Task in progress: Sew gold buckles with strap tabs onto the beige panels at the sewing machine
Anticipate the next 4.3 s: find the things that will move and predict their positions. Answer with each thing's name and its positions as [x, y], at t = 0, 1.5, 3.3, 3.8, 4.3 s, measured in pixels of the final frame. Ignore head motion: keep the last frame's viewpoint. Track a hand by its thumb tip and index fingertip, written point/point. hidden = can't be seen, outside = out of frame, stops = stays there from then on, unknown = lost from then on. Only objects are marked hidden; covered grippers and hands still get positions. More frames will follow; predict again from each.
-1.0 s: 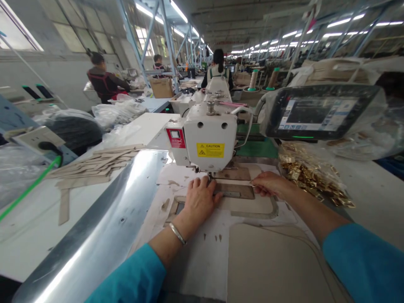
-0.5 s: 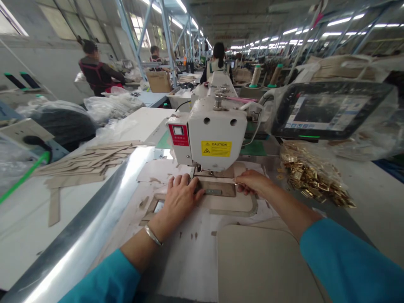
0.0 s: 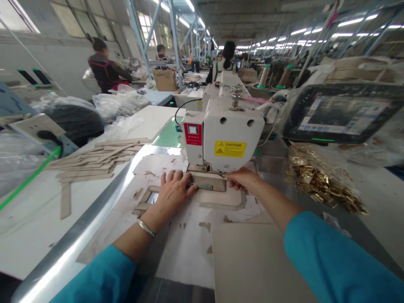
beige rounded panel: [215, 197] [252, 202] hidden hidden hidden
beige rounded panel: [256, 263] [256, 263] [260, 201] [259, 201] [256, 202]
beige strap tab: [208, 175] [244, 183] hidden hidden hidden
gold buckle: [227, 178] [269, 187] hidden hidden hidden
left hand: [197, 186]/[192, 178] [288, 263]/[273, 236] [264, 251]/[248, 214] [258, 247]/[240, 212] [255, 238]/[241, 211]
right hand: [226, 178]/[228, 181] [264, 182]/[267, 183] unknown

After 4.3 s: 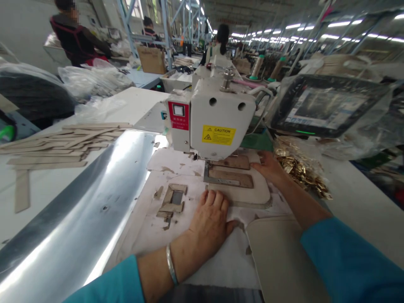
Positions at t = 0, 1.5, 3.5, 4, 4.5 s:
beige strap tab: [22, 190] hidden hidden [233, 189] [253, 189]
gold buckle: hidden hidden [284, 182] [260, 190] [253, 183]

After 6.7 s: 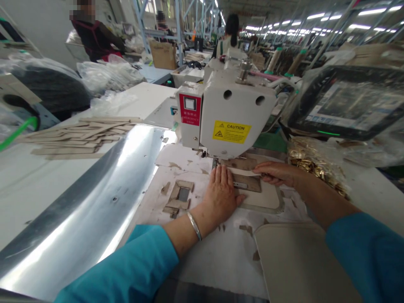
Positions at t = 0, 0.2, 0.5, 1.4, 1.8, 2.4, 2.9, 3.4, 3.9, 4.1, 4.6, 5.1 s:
left hand: [245, 195]/[230, 170] [245, 195]/[229, 169] [245, 196]/[228, 170] [243, 196]/[229, 169] [243, 195]/[234, 171] [252, 194]/[252, 174] [256, 194]/[254, 174] [253, 193]/[252, 170] [253, 192]/[252, 170] [253, 192]/[252, 172] [260, 191]/[261, 179] [240, 189]/[230, 175]
right hand: [251, 172]/[258, 172] [250, 171]/[258, 171] [251, 170]/[261, 171] [255, 169]/[261, 172] [252, 171]/[259, 173] [260, 177]/[266, 175] [256, 174]/[261, 179] [256, 172]/[264, 171] [258, 173]/[267, 172] [257, 174]/[265, 173] [259, 174]/[262, 176] [257, 174]/[261, 177]

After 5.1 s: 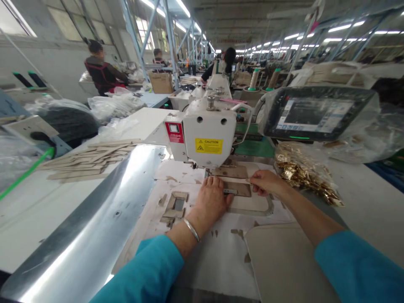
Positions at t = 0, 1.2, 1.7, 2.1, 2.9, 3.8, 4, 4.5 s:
beige rounded panel: [243, 200] [218, 199] [210, 192] [222, 194] [239, 194] hidden hidden hidden
beige rounded panel: [283, 263] [283, 263] [283, 263] [283, 263] [283, 263] [283, 263] [283, 263] outside
stack of beige panels: [284, 267] [284, 267] [284, 267] [284, 267] [284, 267] [284, 267] [284, 267] outside
beige strap tab: [232, 179] [207, 177] [200, 174] [213, 174] [230, 177] hidden hidden hidden
gold buckle: [251, 183] [227, 180] [219, 176] [233, 177] [250, 179] hidden hidden hidden
left hand: [231, 196]/[221, 183] [195, 189]/[189, 180] [188, 185]/[182, 177] [198, 192]/[195, 177] [232, 235]/[226, 227] [272, 239]/[274, 235] [272, 243]/[273, 239] [268, 241]/[270, 232]
right hand: [248, 181]/[251, 183] [224, 178]/[225, 179] [216, 175]/[217, 176] [231, 175]/[232, 176] [249, 178]/[250, 177] unknown

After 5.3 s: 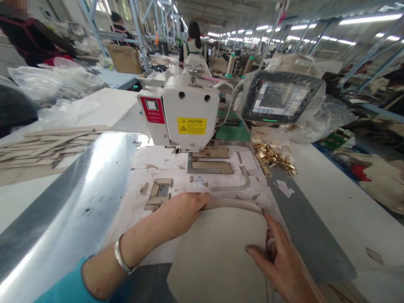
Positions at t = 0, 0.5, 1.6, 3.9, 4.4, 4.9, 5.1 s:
beige rounded panel: [221, 255] [266, 225] [219, 173] [215, 177] stops
stack of beige panels: [224, 259] [211, 259] [223, 230] stops
left hand: [191, 209]/[201, 213] [208, 239]/[216, 214] [216, 210]/[210, 189] [204, 200]/[196, 196] [62, 173]/[58, 173] [56, 154]/[56, 162] [154, 172]/[154, 172]
right hand: [252, 242]/[262, 211] [282, 210]/[276, 203] unknown

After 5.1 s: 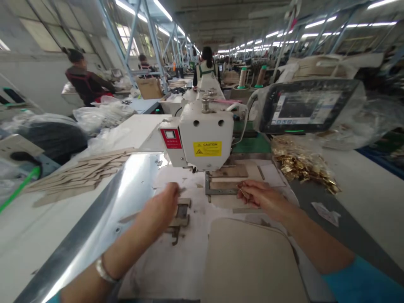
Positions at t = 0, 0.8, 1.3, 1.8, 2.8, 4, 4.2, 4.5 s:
beige strap tab: [151, 208] [236, 187] [218, 186] [238, 181] stops
gold buckle: [244, 194] hidden hidden [249, 180] [250, 179] [253, 179] stops
left hand: [174, 193]/[174, 192] [237, 191]/[240, 188] [241, 187]/[241, 187] [244, 196]/[235, 177] [241, 194]/[235, 178] [241, 194]/[236, 177] unknown
right hand: [241, 188]/[238, 188] [245, 193]/[237, 188] [246, 189]/[240, 189] [241, 177]/[248, 182] [241, 179]/[251, 181] [248, 178]/[253, 175] stops

